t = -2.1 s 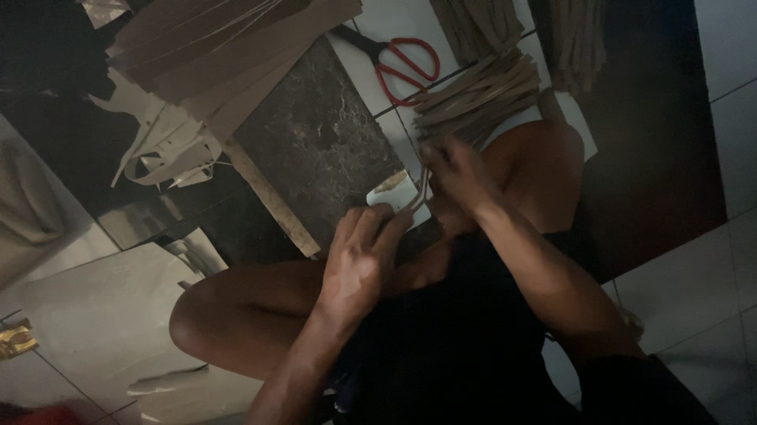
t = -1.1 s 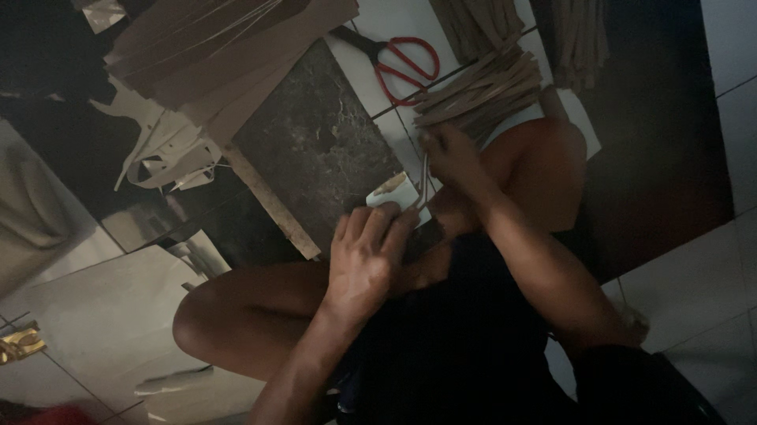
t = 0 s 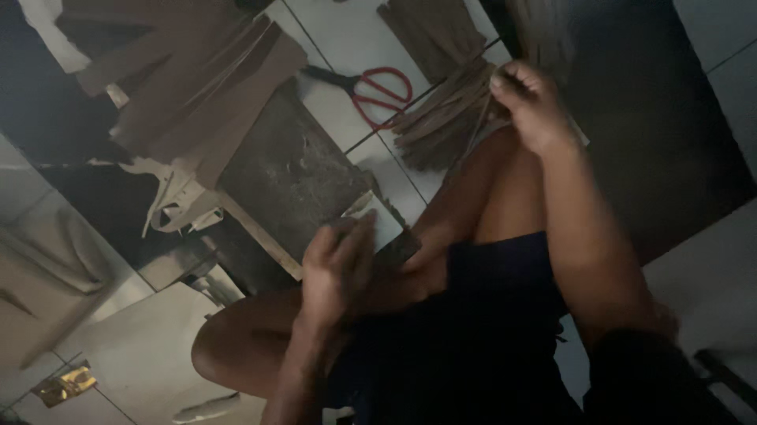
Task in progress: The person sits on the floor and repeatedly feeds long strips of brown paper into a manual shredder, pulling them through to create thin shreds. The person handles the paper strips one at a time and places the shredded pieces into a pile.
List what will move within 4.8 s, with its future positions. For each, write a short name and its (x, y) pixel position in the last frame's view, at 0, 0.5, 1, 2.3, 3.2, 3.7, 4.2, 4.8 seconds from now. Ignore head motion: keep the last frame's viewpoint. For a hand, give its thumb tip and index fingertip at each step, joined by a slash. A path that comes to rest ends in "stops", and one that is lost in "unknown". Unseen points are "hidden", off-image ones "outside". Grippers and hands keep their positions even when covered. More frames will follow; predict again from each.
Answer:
brown paper strip with pale underside: hidden hidden hidden (331, 252) (347, 258) (355, 244) (378, 224) (402, 202)
left hand: (368, 236)/(372, 215) (259, 136)/(241, 87) (262, 113)/(265, 65) (369, 236)/(365, 210) (376, 238)/(379, 216) stops
right hand: (493, 81)/(491, 88) (529, 79)/(530, 67) (529, 85)/(530, 82) (405, 209)/(384, 197) (388, 190)/(391, 199) (398, 178)/(399, 184) (397, 164)/(404, 174) (413, 147)/(415, 145)

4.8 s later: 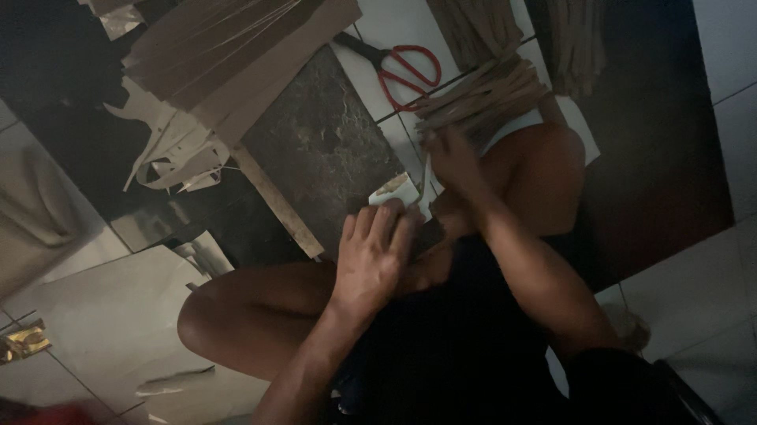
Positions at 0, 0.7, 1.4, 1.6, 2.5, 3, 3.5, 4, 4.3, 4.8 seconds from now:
brown paper strip with pale underside: (423, 194) (459, 158) (358, 235) (356, 239) (349, 248) (364, 251) (382, 240) (414, 218) (421, 212) (424, 207)
left hand: (405, 231)/(414, 211) (405, 239)/(419, 204) (376, 243)/(392, 211) (396, 240)/(399, 210) (386, 240)/(406, 217) (397, 242)/(410, 219) (405, 258)/(410, 224) (396, 243)/(412, 221) stops
right hand: (432, 136)/(432, 133) (516, 93)/(526, 90) (440, 211)/(429, 193) (433, 206)/(418, 191) (439, 216)/(424, 208) (426, 189)/(420, 192) (427, 179)/(425, 184) (423, 167)/(427, 175) (425, 163)/(421, 166) (420, 156)/(422, 167)

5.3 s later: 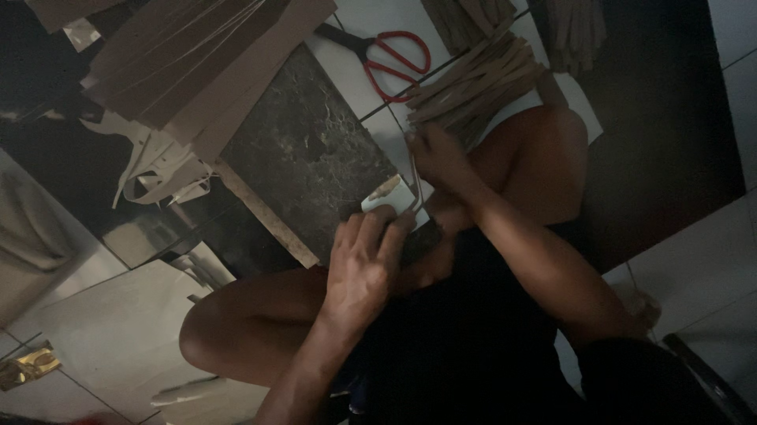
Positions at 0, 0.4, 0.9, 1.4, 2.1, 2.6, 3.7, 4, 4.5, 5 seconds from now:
brown paper strip with pale underside: (419, 195) (418, 191) (422, 173) (472, 106) hidden hidden hidden hidden hidden hidden
brown paper strip with pale underside: hidden hidden hidden hidden hidden hidden (339, 237) (341, 238) (360, 246) (382, 222)
left hand: (393, 235)/(407, 214) (400, 238)/(410, 215) (400, 242)/(417, 216) (405, 232)/(414, 217) (286, 87)/(270, 52) (260, 76)/(256, 36) (376, 230)/(392, 205) (379, 234)/(393, 203) (387, 230)/(391, 204) (385, 235)/(391, 208)
right hand: (411, 135)/(419, 144) (411, 129)/(412, 139) (438, 114)/(442, 101) (528, 85)/(527, 76) (542, 110)/(546, 104) (535, 113)/(540, 111) (427, 192)/(414, 186) (429, 192)/(415, 185) (409, 170)/(407, 176) (415, 153)/(408, 153)

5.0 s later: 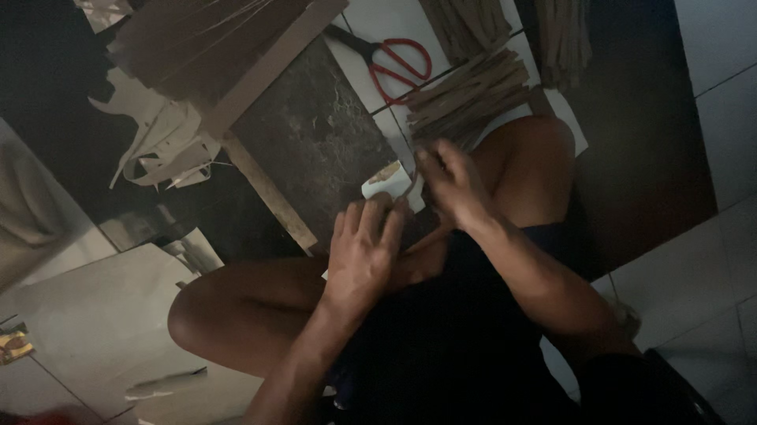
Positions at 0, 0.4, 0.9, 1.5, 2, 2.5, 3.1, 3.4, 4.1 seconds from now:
brown paper strip with pale underside: (388, 217) (411, 191) (420, 175) (420, 172) (488, 122) (371, 247) (356, 259) (352, 257) (356, 270)
left hand: (391, 229)/(399, 202) (390, 229)/(398, 202) (390, 228)/(400, 206) (397, 224)/(405, 207) (403, 219)/(413, 192) (381, 244)/(391, 205) (394, 248)/(400, 224) (403, 286)/(404, 234) (405, 259)/(401, 223)
right hand: (422, 153)/(413, 154) (420, 137)/(426, 150) (423, 125)/(421, 129) (435, 111)/(441, 115) (591, 66)/(586, 63) (437, 258)/(437, 242) (434, 221)/(419, 213) (437, 214)/(421, 214) (410, 202)/(408, 201)

